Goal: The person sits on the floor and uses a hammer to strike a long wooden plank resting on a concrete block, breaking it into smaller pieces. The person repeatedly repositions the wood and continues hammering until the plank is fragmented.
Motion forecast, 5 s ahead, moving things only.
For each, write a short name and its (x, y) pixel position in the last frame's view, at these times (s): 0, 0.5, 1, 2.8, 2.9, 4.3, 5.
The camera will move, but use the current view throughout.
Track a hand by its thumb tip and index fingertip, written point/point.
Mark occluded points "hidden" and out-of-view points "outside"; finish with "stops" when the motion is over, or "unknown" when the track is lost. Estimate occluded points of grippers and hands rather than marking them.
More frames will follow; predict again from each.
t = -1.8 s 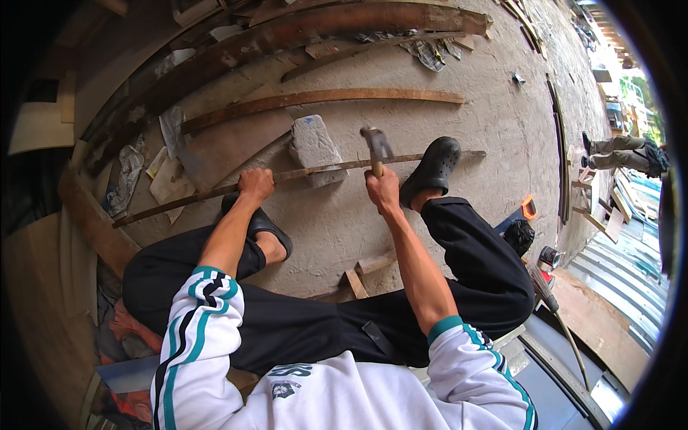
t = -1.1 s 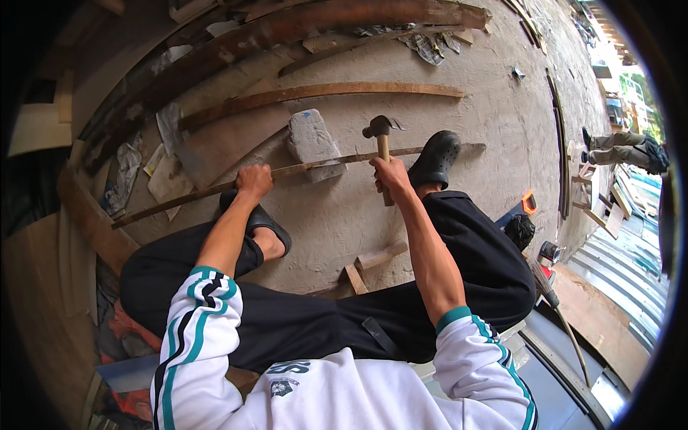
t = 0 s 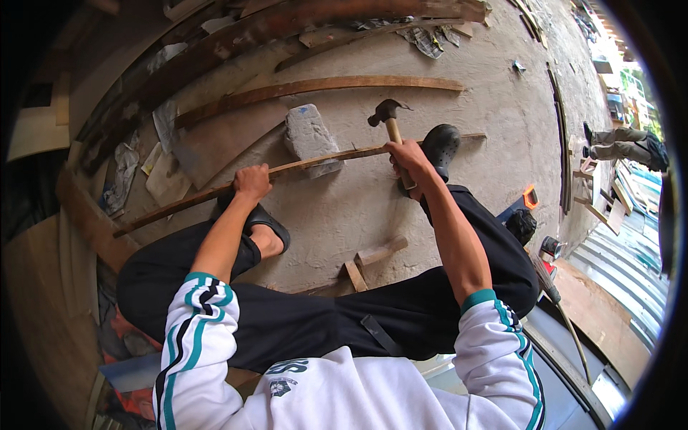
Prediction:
claw hammer with wooden handle: (392, 129) (402, 149) (397, 165) (374, 167) (376, 163) (380, 161) (372, 187)
left hand: (268, 178)/(261, 175) (273, 178)/(259, 177) (282, 167)/(258, 177) (271, 180)/(266, 173) stops
right hand: (384, 146)/(389, 154) (393, 166)/(401, 175) (386, 177)/(391, 186) (368, 182)/(373, 183) (368, 179)/(374, 180) (370, 174)/(375, 176) (371, 187)/(373, 184)

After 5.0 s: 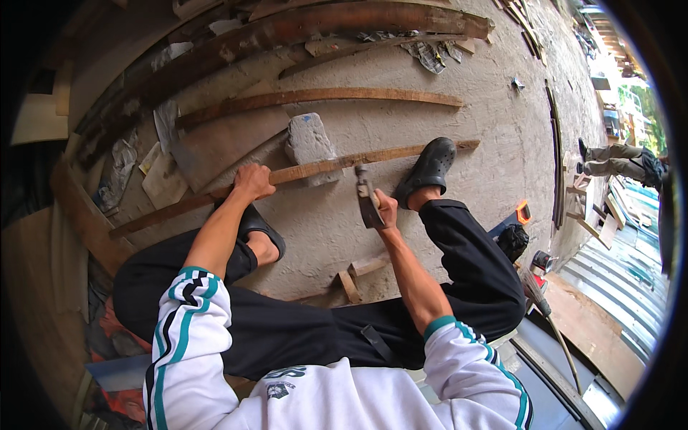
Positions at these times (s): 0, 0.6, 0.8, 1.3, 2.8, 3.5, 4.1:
claw hammer with wooden handle: (369, 200) (375, 169) (387, 173) (399, 200) (365, 151) (355, 152) (376, 151)
left hand: (268, 186)/(263, 179) (268, 187)/(264, 179) (274, 188)/(265, 178) (294, 182)/(274, 176) (277, 174)/(273, 161) stops
right hand: (368, 200)/(370, 196) (367, 184)/(369, 188) (375, 188)/(376, 196) (387, 214)/(390, 220) (382, 163)/(384, 158) (376, 158)/(377, 150) (393, 151)/(392, 152)

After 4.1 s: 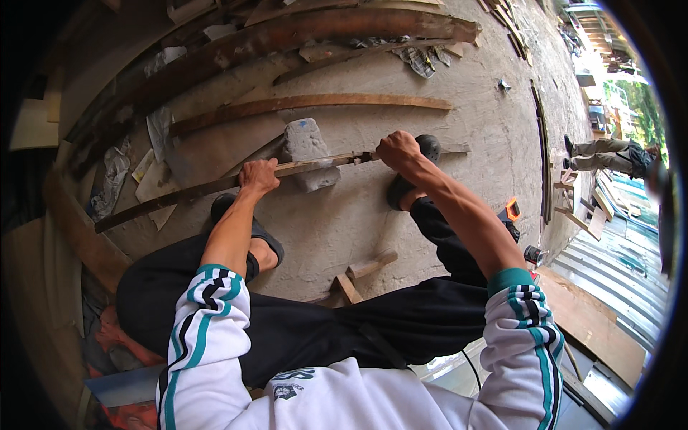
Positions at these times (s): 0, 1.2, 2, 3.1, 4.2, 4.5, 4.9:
claw hammer with wooden handle: (373, 156) (373, 156) (393, 152) (377, 157) (410, 180) (447, 195) (487, 224)
long thin wooden plank: (283, 170) (287, 168) (291, 168) (312, 169) stops
small nail: hidden hidden hidden hidden (379, 190) (406, 195) (444, 220)
left hand: (273, 178)/(271, 169) (289, 174)/(285, 158) (393, 164)/(388, 150) (412, 129)/(394, 99) (337, 177)/(337, 181) (397, 181)/(396, 189) (445, 213)/(443, 217)
right hand: (390, 155)/(389, 156) (384, 157)/(386, 155) (394, 135)/(403, 121) (390, 150)/(386, 139) (412, 172)/(408, 171) (456, 190)/(451, 184) (493, 221)/(491, 214)

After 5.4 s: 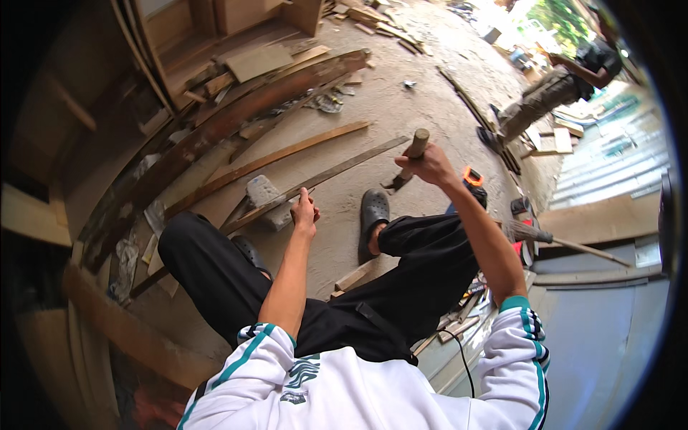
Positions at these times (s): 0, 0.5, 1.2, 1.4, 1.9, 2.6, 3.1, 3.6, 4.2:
claw hammer with wooden handle: (410, 161) (376, 172) (411, 186) (423, 197) (432, 201) (391, 216) (348, 231) (342, 235) (345, 238)
long thin wooden plank: (269, 205) (269, 205) (269, 205) (269, 205) (269, 205) (264, 208) (267, 206) (262, 215) (256, 228)
small nail: (312, 192) (278, 199) (316, 201) (352, 203) hidden hidden hidden hidden hidden
left hand: (305, 188)/(313, 200) (273, 196)/(275, 195) (320, 203)/(321, 201) (352, 205)/(354, 205) (380, 187)/(375, 182) (273, 220)/(267, 202) (273, 212)/(254, 205) (261, 231)/(250, 223) (255, 242)/(247, 234)
right hand: (399, 162)/(405, 159) (371, 178)/(374, 173) (407, 194)/(413, 188) (418, 205)/(422, 199) (425, 209)/(433, 204) (384, 225)/(386, 218) (339, 227)/(343, 230) (342, 229)/(344, 232) (348, 238)/(352, 243)

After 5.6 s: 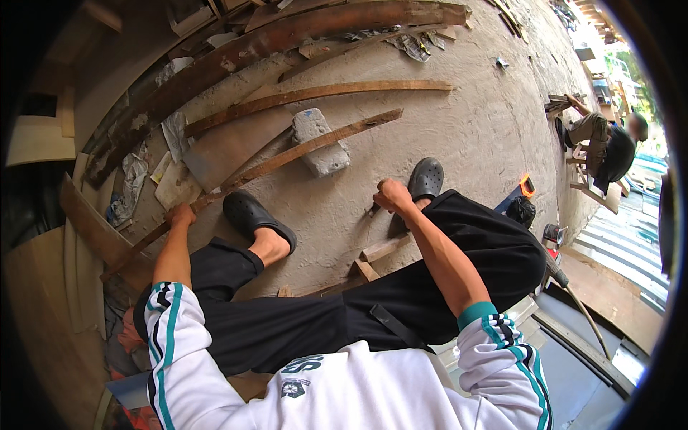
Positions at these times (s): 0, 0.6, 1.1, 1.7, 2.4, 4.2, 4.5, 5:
claw hammer with wooden handle: (378, 200) (373, 201) (374, 201) (375, 200) (379, 204) (380, 170) (372, 164) (374, 170)
long thin wooden plank: (232, 184) (247, 172) (247, 179) (239, 185) (242, 192) (253, 183) stops
left hand: (195, 225)/(185, 215) (303, 152)/(277, 156) (286, 160)/(264, 180) (284, 175)/(263, 175) (298, 167)/(279, 169) (311, 166)/(289, 171) stops
right hand: (381, 196)/(384, 198) (377, 198)/(379, 196) (379, 195)/(380, 191) (378, 199)/(380, 194) (381, 210)/(381, 210) (368, 177)/(375, 190) (362, 172)/(368, 182) (361, 178)/(366, 185)

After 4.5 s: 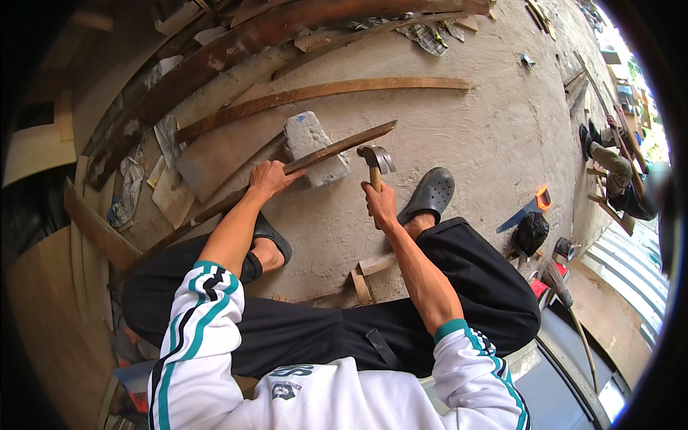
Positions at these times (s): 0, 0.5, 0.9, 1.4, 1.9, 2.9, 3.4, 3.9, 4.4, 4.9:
claw hammer with wooden handle: (375, 174) (376, 180) (371, 180) (381, 179) (380, 176) (380, 171) (394, 217) (389, 219) (377, 222) (381, 195)
left hand: (305, 173)/(283, 176) (306, 174)/(283, 176) (306, 174)/(282, 176) (306, 173)/(281, 177) (306, 173)/(281, 176) (307, 174)/(282, 177) (301, 165)/(278, 151) (300, 180)/(287, 174) (311, 180)/(289, 177) (295, 187)/(285, 179)
right hand: (362, 183)/(369, 193) (362, 189)/(368, 197) (362, 189)/(366, 197) (368, 190)/(371, 197) (364, 183)/(366, 189) (365, 168)/(371, 177) (380, 219)/(388, 226) (373, 224)/(379, 230) (363, 228)/(367, 235) (363, 200)/(365, 213)

